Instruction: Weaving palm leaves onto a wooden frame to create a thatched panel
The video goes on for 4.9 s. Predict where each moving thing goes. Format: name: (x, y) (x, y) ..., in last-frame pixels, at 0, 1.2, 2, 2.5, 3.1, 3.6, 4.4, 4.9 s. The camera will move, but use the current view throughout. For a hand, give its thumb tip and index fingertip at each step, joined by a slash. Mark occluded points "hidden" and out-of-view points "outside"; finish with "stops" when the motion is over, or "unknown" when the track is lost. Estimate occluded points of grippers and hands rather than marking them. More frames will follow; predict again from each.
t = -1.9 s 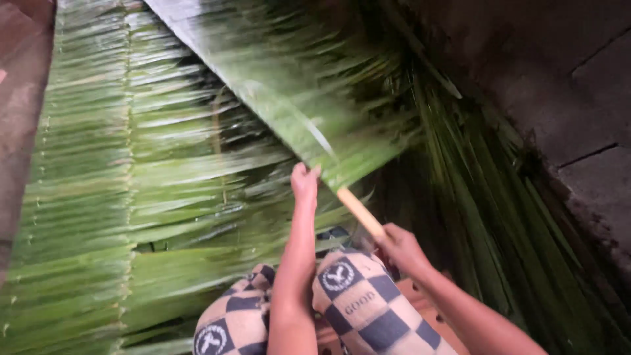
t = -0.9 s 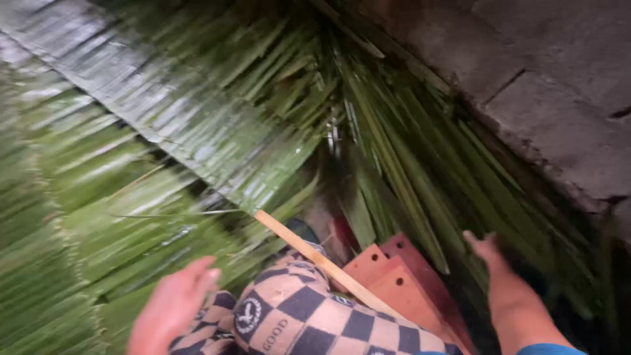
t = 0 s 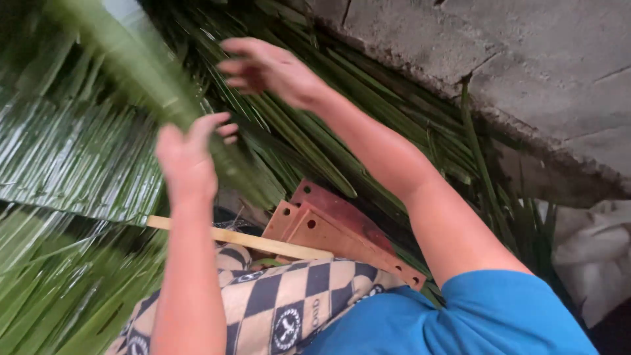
long green palm leaf: (158, 84) (179, 84) (165, 124) (32, 244) (94, 242) (150, 219) stops
long green palm leaf: hidden (336, 69) (186, 80) (55, 220) (108, 241) hidden hidden hidden
left hand: (212, 115)/(200, 116) (239, 127)/(220, 121) (191, 152)/(174, 147) (82, 250)/(63, 238) (112, 258)/(107, 248) (133, 235)/(139, 235) (128, 242)/(134, 241) (124, 235)/(130, 230)
right hand: (250, 60)/(231, 58) (355, 78)/(369, 86) (220, 107)/(224, 109) (91, 244)/(89, 225) (97, 242)/(95, 220) (172, 177)/(178, 176) (164, 175)/(173, 170) (169, 168)/(175, 167)

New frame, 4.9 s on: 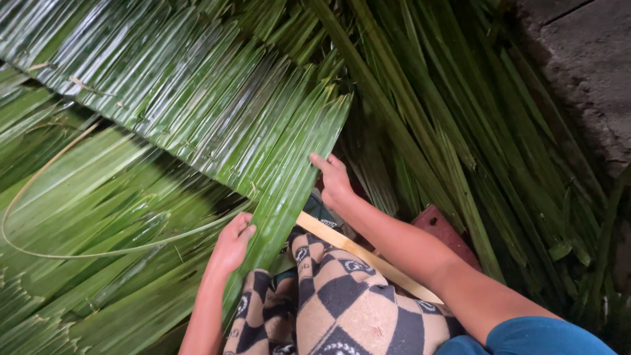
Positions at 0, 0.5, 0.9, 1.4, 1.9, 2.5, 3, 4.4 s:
left hand: (253, 229)/(253, 219) (256, 223)/(255, 218) (264, 233)/(254, 219) (264, 229)/(252, 216) (258, 228)/(248, 220) (262, 221)/(245, 210) (263, 220)/(247, 209) (300, 217)/(260, 222)
right hand: (312, 154)/(315, 153) (309, 152)/(311, 152) (311, 149)/(313, 151) (309, 158)/(314, 157) (292, 177)/(301, 169) (269, 192)/(282, 175) (272, 189)/(285, 174) (294, 181)/(303, 176)

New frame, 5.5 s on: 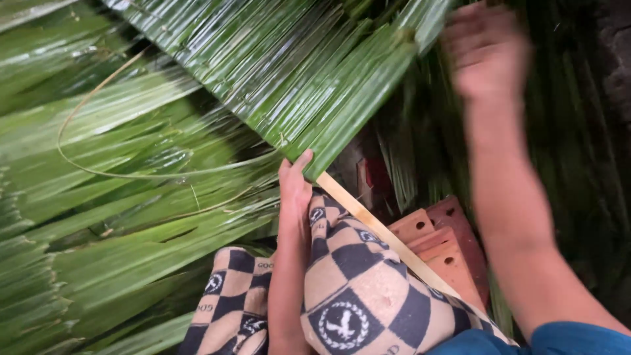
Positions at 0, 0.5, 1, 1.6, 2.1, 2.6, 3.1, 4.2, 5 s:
thatched palm panel on wooden slat: (276, 64) (280, 69) (282, 74) (281, 72) (278, 69) (273, 64) (271, 54) (277, 56) (281, 48)
long green palm leaf: (360, 108) (357, 111) (351, 111) (350, 115) (352, 108) (362, 107) (369, 108) (367, 99) (384, 109)
left hand: (310, 153)/(305, 149) (305, 151)/(300, 149) (288, 158)/(292, 156) (290, 155)/(296, 154) (290, 150)/(299, 143) (301, 148)/(305, 146) (333, 112)/(329, 92) (306, 153)/(304, 152) (304, 153)/(302, 146)
right hand: (496, 32)/(479, 19) (306, 142)/(316, 137) (305, 134)/(324, 131) (314, 140)/(330, 135) (323, 145)/(337, 140) (326, 134)/(341, 135) (329, 125)/(339, 127) (336, 121)/(336, 127) (349, 123)/(359, 123)

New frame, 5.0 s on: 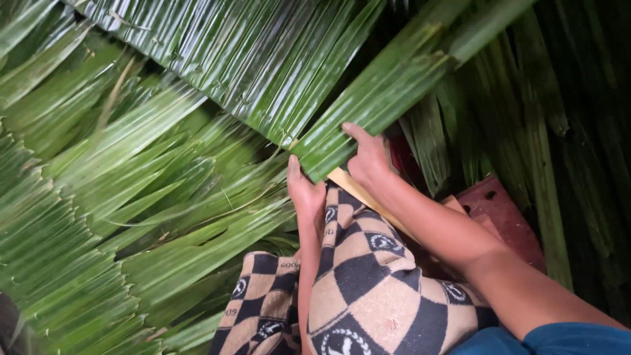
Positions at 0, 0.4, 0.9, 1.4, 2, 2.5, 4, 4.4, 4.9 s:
thatched palm panel on wooden slat: (251, 54) (251, 54) (251, 54) (251, 54) (251, 54) (259, 48) (268, 54) (278, 66) (269, 70)
long green palm leaf: (380, 94) (392, 104) (371, 89) (393, 101) (384, 93) (356, 77) (395, 94) (378, 90) (350, 80)
left hand: (300, 155)/(298, 147) (299, 152)/(307, 143) (297, 145)/(309, 141) (295, 145)/(305, 139) (301, 139)/(304, 135) (295, 140)/(291, 140) (334, 128)/(311, 113) (314, 140)/(311, 133) (301, 149)/(300, 147)
right hand: (335, 120)/(352, 115) (351, 129)/(364, 126) (337, 109)/(351, 113) (350, 122)/(365, 124) (338, 110)/(348, 115) (313, 96)/(329, 105) (351, 117)/(354, 114) (339, 107)/(342, 108) (330, 100)/(340, 102)

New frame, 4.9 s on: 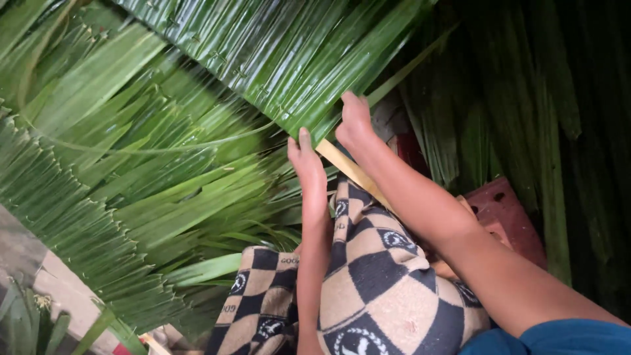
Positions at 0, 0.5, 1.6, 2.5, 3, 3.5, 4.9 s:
thatched palm panel on wooden slat: (271, 44) (276, 57) (240, 31) (246, 42) (250, 43) (252, 42) (255, 45)
long green palm leaf: (360, 64) (348, 75) (344, 55) (353, 60) (360, 60) (348, 61) (344, 66)
thin stitching strip: (54, 140) (54, 140) (54, 140) (54, 140) (54, 140) (54, 140) (71, 147)
left hand: (301, 136)/(299, 135) (248, 154)/(250, 145) (211, 158)/(212, 156) (295, 131)/(292, 129) (300, 127)/(294, 125) (216, 145)/(217, 138) (242, 115)/(244, 115)
right hand: (337, 84)/(347, 88) (309, 125)/(327, 111) (299, 107)/(314, 96) (326, 118)/(333, 117) (319, 122)/(331, 113) (310, 111)/(326, 102) (294, 108)/(311, 97)

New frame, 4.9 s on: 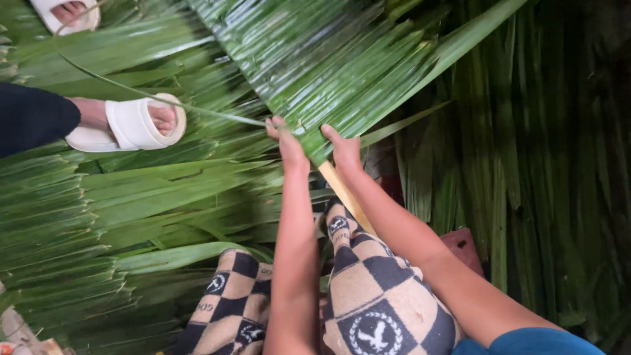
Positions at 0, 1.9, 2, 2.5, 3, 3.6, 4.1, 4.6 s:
thatched palm panel on wooden slat: (311, 59) (311, 37) (309, 41) (316, 35) (313, 35) (312, 42) stops
long green palm leaf: (375, 99) (381, 87) (379, 90) (383, 96) (382, 96) stops
thin stitching strip: (118, 86) (49, 265) (65, 255) (214, 86) (311, 86) (301, 104) (287, 70) (355, 119)
left hand: (279, 112)/(274, 115) outside/(14, 292) outside/(139, 285) (293, 103)/(290, 92) (294, 110)/(291, 99) (311, 118)/(311, 118) stops
right hand: (323, 121)/(337, 117) (332, 129)/(341, 129) (332, 128)/(342, 128) (332, 124)/(342, 122) (336, 124)/(347, 123) (334, 126)/(346, 128) (335, 127)/(345, 128) (331, 124)/(341, 122)

